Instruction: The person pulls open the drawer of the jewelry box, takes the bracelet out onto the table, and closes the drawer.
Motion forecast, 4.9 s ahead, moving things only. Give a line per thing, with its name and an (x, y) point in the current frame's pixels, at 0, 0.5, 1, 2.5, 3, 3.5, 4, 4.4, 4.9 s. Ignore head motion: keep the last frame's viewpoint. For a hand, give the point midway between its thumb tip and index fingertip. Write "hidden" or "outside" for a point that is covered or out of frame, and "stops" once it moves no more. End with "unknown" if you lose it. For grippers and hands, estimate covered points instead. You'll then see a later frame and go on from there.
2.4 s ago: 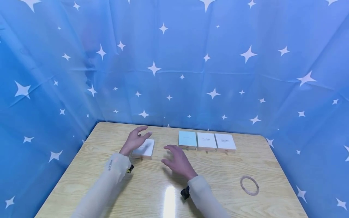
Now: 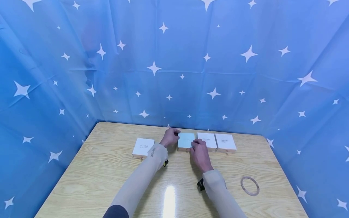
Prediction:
light blue jewelry box: (187, 141) (185, 146) (184, 153) (175, 177) stops
left hand: (184, 135) (181, 140) (180, 148) (172, 183) (174, 178) (183, 177) (188, 178) stops
right hand: (195, 145) (196, 150) (197, 154) (188, 168) (187, 168) (191, 171) (192, 180) stops

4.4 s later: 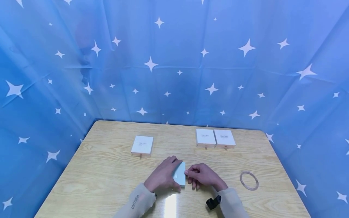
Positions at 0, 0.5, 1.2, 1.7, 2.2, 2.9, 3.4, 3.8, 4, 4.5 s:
right hand: (190, 176) (191, 177) (190, 177) (192, 177) (193, 177) (196, 177) (199, 178) (201, 178) (202, 178) (204, 178)

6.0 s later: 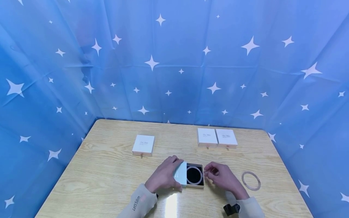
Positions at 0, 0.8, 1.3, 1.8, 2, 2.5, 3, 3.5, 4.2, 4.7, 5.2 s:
pale pink bangle bracelet: (194, 176) (194, 176) (194, 176) (194, 176) (194, 175) (193, 175) (192, 174) (192, 173) (197, 171) (209, 170) (222, 172)
right hand: (209, 173) (199, 173) (195, 176) (192, 175) (193, 174) (193, 176) (192, 175) (191, 175) (198, 171) (211, 168) (223, 169)

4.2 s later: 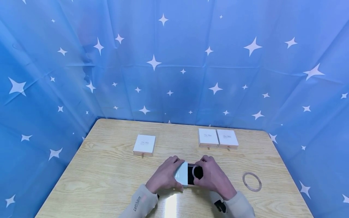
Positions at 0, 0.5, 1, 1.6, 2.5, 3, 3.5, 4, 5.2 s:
pale pink bangle bracelet: (200, 172) (211, 171) (223, 172) (229, 179) (250, 169) (256, 166) stops
right hand: (200, 172) (212, 168) (224, 169) (229, 176) (251, 167) (257, 161) (257, 163) (256, 162) (227, 161)

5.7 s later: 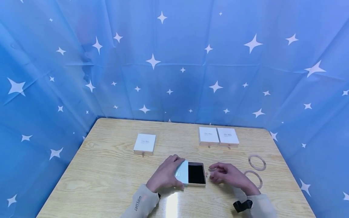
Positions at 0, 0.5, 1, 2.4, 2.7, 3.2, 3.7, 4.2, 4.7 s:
left hand: (189, 173) (189, 173) (189, 173) (189, 173) (189, 173) (189, 173) (189, 173) (182, 162) (173, 172)
right hand: (216, 171) (210, 174) (210, 175) (198, 175) (196, 175) (194, 174) (193, 174) (195, 166) (193, 162)

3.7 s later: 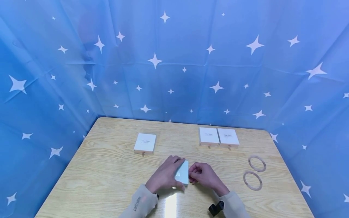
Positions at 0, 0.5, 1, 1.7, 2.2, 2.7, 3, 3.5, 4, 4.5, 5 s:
light blue jewelry box: (179, 173) (178, 173) (177, 173) (178, 172) (177, 169) (178, 162) (177, 158) (171, 152) (167, 146) stops
left hand: (189, 173) (182, 162) (174, 172) (173, 176) (171, 170) (171, 156) (171, 149) (169, 142) (167, 135) (168, 135) (173, 135)
right hand: (193, 174) (195, 166) (193, 162) (191, 164) (193, 166) (192, 164) (189, 162) (183, 157) (178, 152) stops

